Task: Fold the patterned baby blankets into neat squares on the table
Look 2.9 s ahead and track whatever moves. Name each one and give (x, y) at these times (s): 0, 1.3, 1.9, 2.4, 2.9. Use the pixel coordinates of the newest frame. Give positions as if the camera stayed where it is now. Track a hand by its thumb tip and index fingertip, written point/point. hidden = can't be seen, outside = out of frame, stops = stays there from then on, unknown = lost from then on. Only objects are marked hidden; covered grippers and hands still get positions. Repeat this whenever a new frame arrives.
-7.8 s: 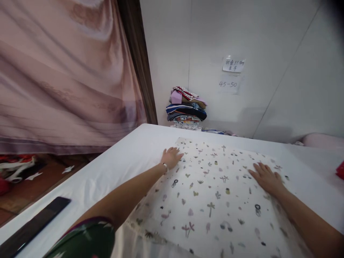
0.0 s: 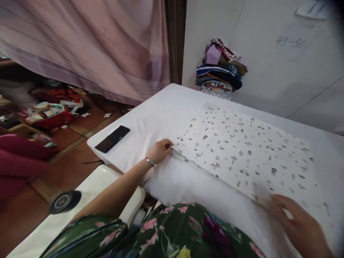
left hand: (171, 149)/(173, 147) (175, 151)/(173, 143) (177, 145)/(176, 142) (178, 145)/(177, 142) (172, 147)/(174, 144)

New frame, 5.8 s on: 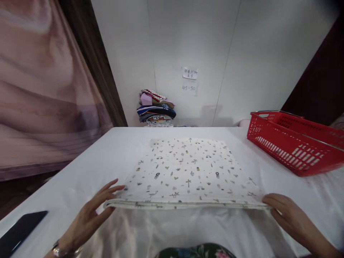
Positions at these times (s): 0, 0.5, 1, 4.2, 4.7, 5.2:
white patterned baby blanket: (189, 169) (193, 176) (189, 162) (183, 162) (188, 161) (186, 162)
left hand: (116, 204)/(124, 197) (112, 178)/(114, 178) (154, 141)/(152, 144) (136, 186)/(140, 183) (152, 184)/(155, 180) (200, 178)/(201, 177)
right hand: (271, 208)/(261, 202) (279, 182)/(275, 177) (226, 145)/(227, 142) (240, 169)/(239, 169) unknown

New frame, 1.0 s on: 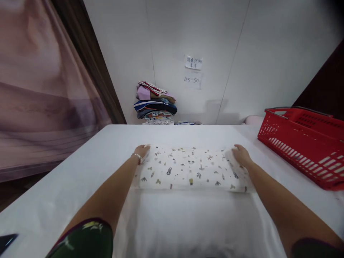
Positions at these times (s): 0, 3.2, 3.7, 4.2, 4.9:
white patterned baby blanket: (191, 168) (183, 170) (189, 170) (187, 168) (180, 165)
left hand: (150, 142)/(147, 145) (126, 202)/(131, 196) (144, 200)/(148, 194) (204, 195)/(206, 192) (231, 164)/(229, 171)
right hand: (235, 148)/(236, 145) (252, 179)/(249, 178) unknown

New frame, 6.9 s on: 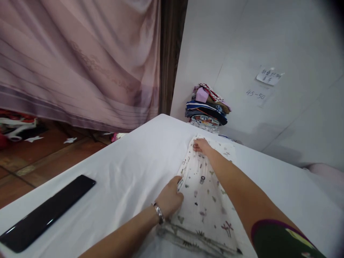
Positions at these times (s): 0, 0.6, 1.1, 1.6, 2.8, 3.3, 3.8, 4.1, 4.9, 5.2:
left hand: (178, 195)/(182, 178) (182, 201)/(190, 182) (183, 206)/(193, 185) (176, 198)/(182, 184) (184, 192)/(181, 190) (182, 192)/(180, 190) (183, 193)/(182, 190) (183, 192)/(182, 190) (181, 192)/(181, 190) (175, 190)/(176, 185)
right hand: (194, 141)/(195, 140) (194, 137)/(199, 136) (198, 138)/(204, 132) unknown

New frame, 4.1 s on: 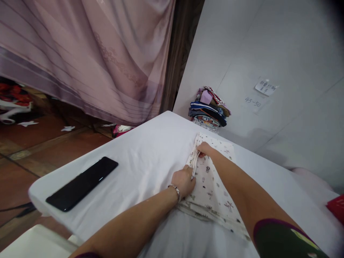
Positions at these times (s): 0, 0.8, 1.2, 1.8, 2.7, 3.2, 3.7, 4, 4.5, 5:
white patterned baby blanket: (211, 179) (210, 179) (209, 177) (216, 174) (221, 176) (224, 178) (225, 179) stops
left hand: (193, 177)/(192, 176) (192, 177)/(191, 175) (185, 175)/(186, 172) (188, 177)/(185, 173) (192, 183)/(186, 172) (200, 181)/(196, 171) (194, 193)/(189, 178) (192, 194)/(188, 178) (211, 212)/(212, 207) (232, 238)/(230, 231)
right hand: (196, 151)/(196, 151) (192, 150)/(193, 151) (195, 149)/(194, 150) (213, 233)/(203, 216) (245, 229)/(240, 216) (257, 226)/(251, 220) (260, 236)/(254, 224) (255, 240)/(250, 222) (260, 242)/(247, 221) (260, 226)/(251, 211)

